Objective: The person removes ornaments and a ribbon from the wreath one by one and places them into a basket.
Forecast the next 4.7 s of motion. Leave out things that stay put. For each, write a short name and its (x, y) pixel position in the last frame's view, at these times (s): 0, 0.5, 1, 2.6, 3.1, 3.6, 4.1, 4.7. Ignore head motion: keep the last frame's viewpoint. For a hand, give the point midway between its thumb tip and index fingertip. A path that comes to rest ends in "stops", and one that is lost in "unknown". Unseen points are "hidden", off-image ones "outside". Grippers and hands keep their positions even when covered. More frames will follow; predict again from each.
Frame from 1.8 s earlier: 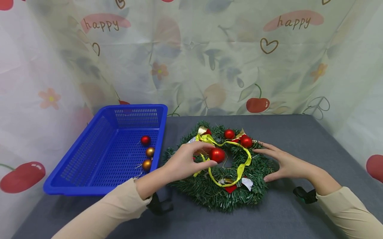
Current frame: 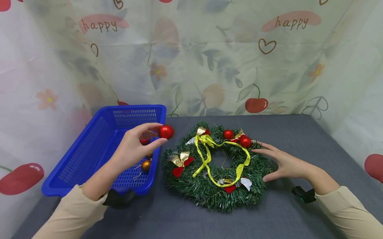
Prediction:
red ball ornament: (166, 132) (152, 126) (144, 123) (142, 130) (145, 134) (147, 137) (148, 146) (148, 146)
left hand: (166, 133) (153, 127) (145, 124) (144, 131) (146, 135) (148, 137) (148, 135) (171, 128)

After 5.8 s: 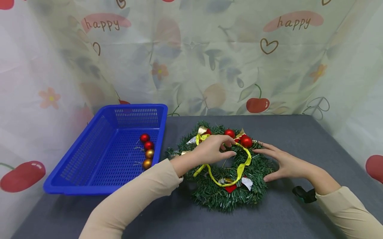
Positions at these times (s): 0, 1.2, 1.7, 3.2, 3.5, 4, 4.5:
red ball ornament: (247, 141) (246, 141) (246, 141) (232, 136) (228, 136) (222, 139) (214, 139)
left hand: (234, 148) (246, 140) (245, 140) (232, 136) (228, 136) (221, 139) (213, 138)

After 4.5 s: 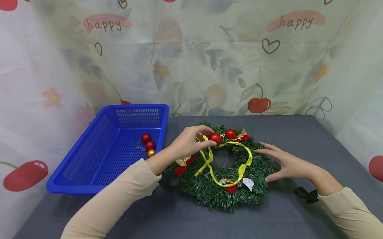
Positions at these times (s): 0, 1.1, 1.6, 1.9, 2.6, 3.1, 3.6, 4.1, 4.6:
red ball ornament: (215, 139) (199, 138) (193, 137) (188, 134) (169, 126) (155, 122) (148, 122) (144, 125) (147, 132)
left hand: (214, 138) (199, 138) (194, 136) (189, 133) (170, 125) (156, 121) (149, 121) (147, 124) (148, 131)

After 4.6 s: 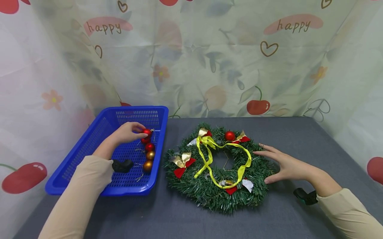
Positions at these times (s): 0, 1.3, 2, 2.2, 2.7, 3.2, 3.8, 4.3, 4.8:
red ball ornament: (147, 133) hidden (154, 138) stops
left hand: (148, 132) (180, 122) (220, 136) (225, 135) (231, 132) (231, 133) stops

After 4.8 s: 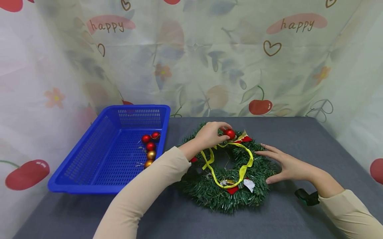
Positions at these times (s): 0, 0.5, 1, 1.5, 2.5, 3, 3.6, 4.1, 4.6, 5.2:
red ball ornament: (229, 134) (225, 132) (217, 133) (210, 136) (186, 132) (171, 126) (151, 122) (141, 123) (138, 125) (136, 130)
left hand: (230, 133) (224, 132) (217, 131) (210, 134) (185, 131) (169, 125) (151, 122) (142, 122) (138, 124) (138, 128)

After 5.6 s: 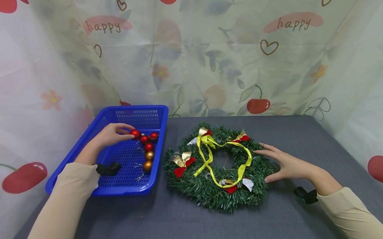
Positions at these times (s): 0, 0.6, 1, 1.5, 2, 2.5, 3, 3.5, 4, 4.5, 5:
red ball ornament: (135, 135) (137, 137) (138, 147) stops
left hand: (137, 133) (139, 135) (139, 135) (157, 130) (188, 146) (208, 156) (210, 157) (210, 162) (208, 162) (210, 157) (207, 146)

